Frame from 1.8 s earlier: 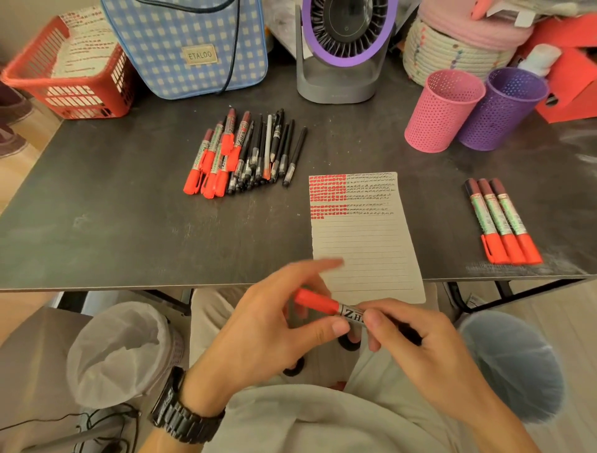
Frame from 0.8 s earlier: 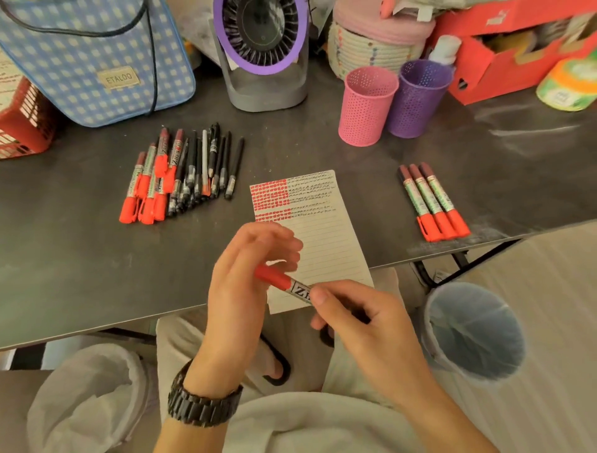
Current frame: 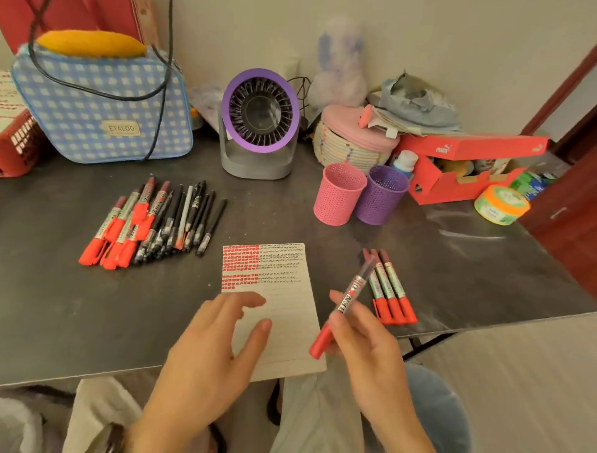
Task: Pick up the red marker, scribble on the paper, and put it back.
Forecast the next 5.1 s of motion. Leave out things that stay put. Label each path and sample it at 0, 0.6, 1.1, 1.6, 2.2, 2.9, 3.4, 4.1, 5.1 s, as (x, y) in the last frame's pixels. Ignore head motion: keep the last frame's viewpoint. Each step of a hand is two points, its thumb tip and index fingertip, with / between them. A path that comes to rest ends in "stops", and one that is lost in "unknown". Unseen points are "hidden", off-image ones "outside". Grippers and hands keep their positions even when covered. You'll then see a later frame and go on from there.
red marker: (344, 306) (419, 287) (408, 285) (399, 280) stops
red marker: (103, 231) (103, 231) (103, 231) (103, 231) (103, 231) (94, 226) (81, 216) (267, 300) (319, 351)
left hand: (267, 325)/(264, 304) (251, 320)/(246, 287) (251, 319)/(246, 283) (250, 318)/(243, 278) (249, 315)/(242, 274) (81, 240)/(79, 240) (63, 239)/(69, 240) (215, 299)/(238, 327) (236, 339)/(230, 397)
right hand: (334, 312)/(328, 293) (417, 292)/(417, 284) (410, 286)/(407, 284) (393, 289)/(389, 285) (278, 304)/(278, 285) (277, 301)/(278, 286) (276, 301)/(283, 286) (274, 314)/(280, 296) (335, 298)/(347, 348)

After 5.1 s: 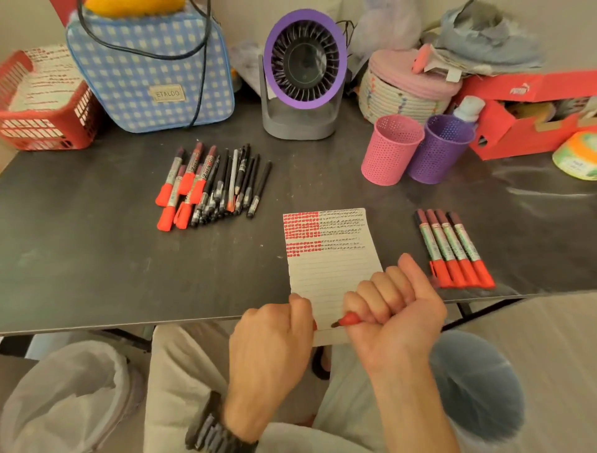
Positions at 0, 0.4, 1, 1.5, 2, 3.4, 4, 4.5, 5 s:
red marker: (378, 308) (434, 263) (359, 226) (354, 236) (348, 236) (366, 229) (384, 259) (364, 305) (335, 324)
left hand: (292, 295)/(290, 347) (290, 250)/(275, 251) (318, 285)/(294, 257) (311, 271)/(296, 256) (309, 272)/(292, 251) (310, 271)/(286, 263) (278, 243)/(279, 250) (277, 310)/(279, 292) (303, 329)/(306, 309)
right hand: (395, 256)/(409, 306) (471, 232)/(414, 244) (325, 214)/(332, 232) (328, 230)/(333, 245) (321, 232)/(324, 246) (338, 220)/(344, 238) (398, 255)/(364, 249) (380, 292)/(359, 298) (350, 307)/(328, 309)

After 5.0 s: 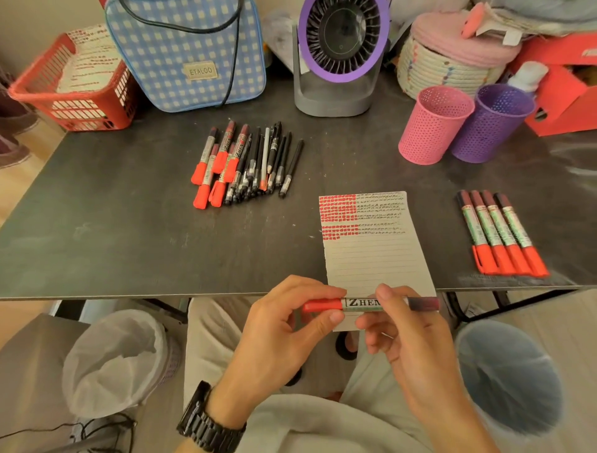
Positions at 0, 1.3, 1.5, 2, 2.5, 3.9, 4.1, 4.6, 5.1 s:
red marker: (371, 305) (325, 318) (327, 316) (338, 281) (361, 269) outside outside (565, 199) (565, 199)
left hand: (338, 309)/(341, 289) (260, 222)/(257, 284) (263, 216)/(260, 280) (289, 238)/(305, 223) (309, 257)/(329, 256) (332, 247)/(327, 221) (332, 246)/(325, 221) (333, 245)/(326, 217) (330, 243)/(327, 212)
right hand: (391, 288)/(364, 290) (344, 319)/(331, 332) (346, 319)/(333, 330) (349, 286)/(338, 287) (362, 278)/(369, 275) (537, 232)/(536, 235) (538, 235)/(533, 235) (547, 227)/(545, 227) (373, 246)/(377, 225)

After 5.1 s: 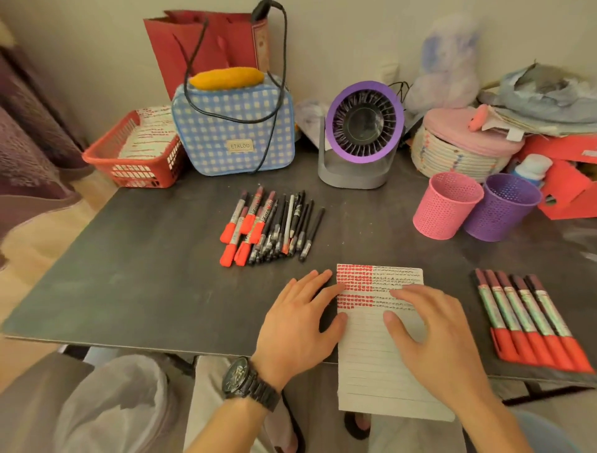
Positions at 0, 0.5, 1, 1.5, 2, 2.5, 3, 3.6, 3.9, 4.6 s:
red marker: (235, 217) (235, 217) (236, 213) (219, 213) (307, 258) (381, 331) (391, 353) (493, 341) (483, 323) (427, 297)
left hand: (345, 313)/(344, 280) (280, 255)/(288, 243) (231, 224)/(224, 227) (208, 220)/(203, 224) (260, 258)/(287, 297) (315, 305)/(324, 380) (354, 330)/(335, 373) (335, 320)/(342, 383) (358, 295)/(342, 311) (375, 345)/(354, 313)
right hand: (388, 319)/(392, 297) (377, 317)/(381, 297) (377, 315)/(382, 295) (376, 315)/(381, 296) (379, 324)/(383, 301) (403, 326)/(381, 305) (402, 334)/(391, 342) (512, 291)/(535, 342) (513, 291)/(477, 307) (394, 281)/(397, 297)

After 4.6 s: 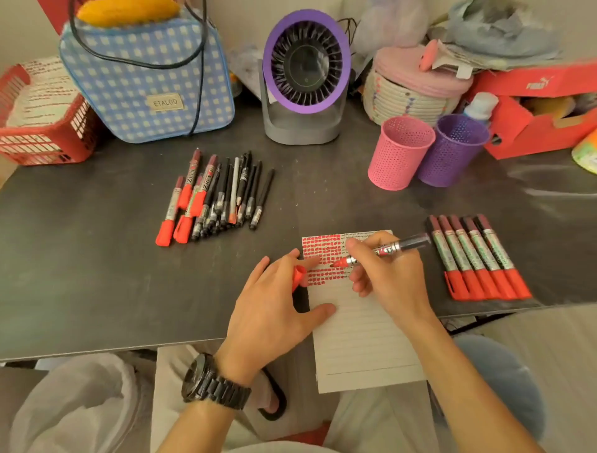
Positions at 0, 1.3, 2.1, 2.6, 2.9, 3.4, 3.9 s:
red marker: (383, 250) (372, 259) (373, 259) (371, 259) (398, 251) (389, 296) (382, 337)
left hand: (336, 306)/(311, 277) (335, 298)/(306, 278) (334, 298)/(312, 267) (335, 297)/(310, 272) (335, 297)/(311, 272) (279, 264)/(284, 273) (288, 333)/(286, 309)
right hand: (349, 238)/(354, 255) (341, 255)/(345, 271) (343, 256)/(348, 272) (343, 257)/(346, 273) (367, 235)/(373, 257) (403, 290)/(362, 285) (397, 333)/(374, 330)

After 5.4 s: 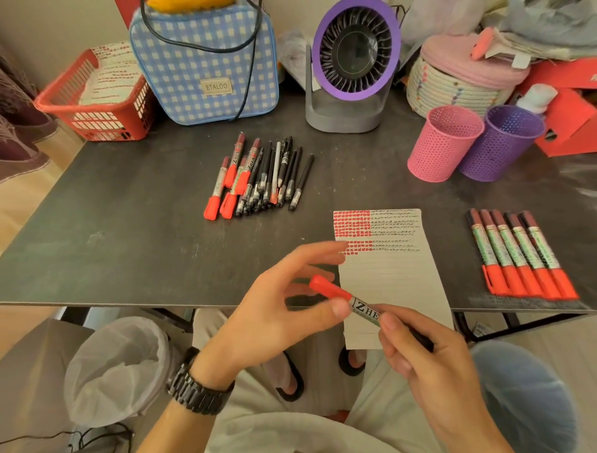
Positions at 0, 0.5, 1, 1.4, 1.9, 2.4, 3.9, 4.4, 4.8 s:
red marker: (370, 313) (347, 321) (392, 296) (444, 271) (595, 236) (586, 256) (576, 249) hidden hidden
left hand: (342, 299)/(346, 251) (306, 226)/(299, 273) (336, 249)/(359, 255) (383, 286)/(396, 271) (354, 255)/(347, 226) (351, 265)/(341, 232) (354, 264)/(343, 223) (283, 216)/(281, 195) (211, 197)/(203, 193)
right hand: (391, 319)/(367, 302) (363, 330)/(349, 338) (401, 301)/(410, 296) (414, 275)/(409, 261) (557, 253)/(576, 234) (573, 263)/(566, 253) (390, 261)/(392, 241) (383, 259)/(384, 242) (384, 259)/(386, 241)

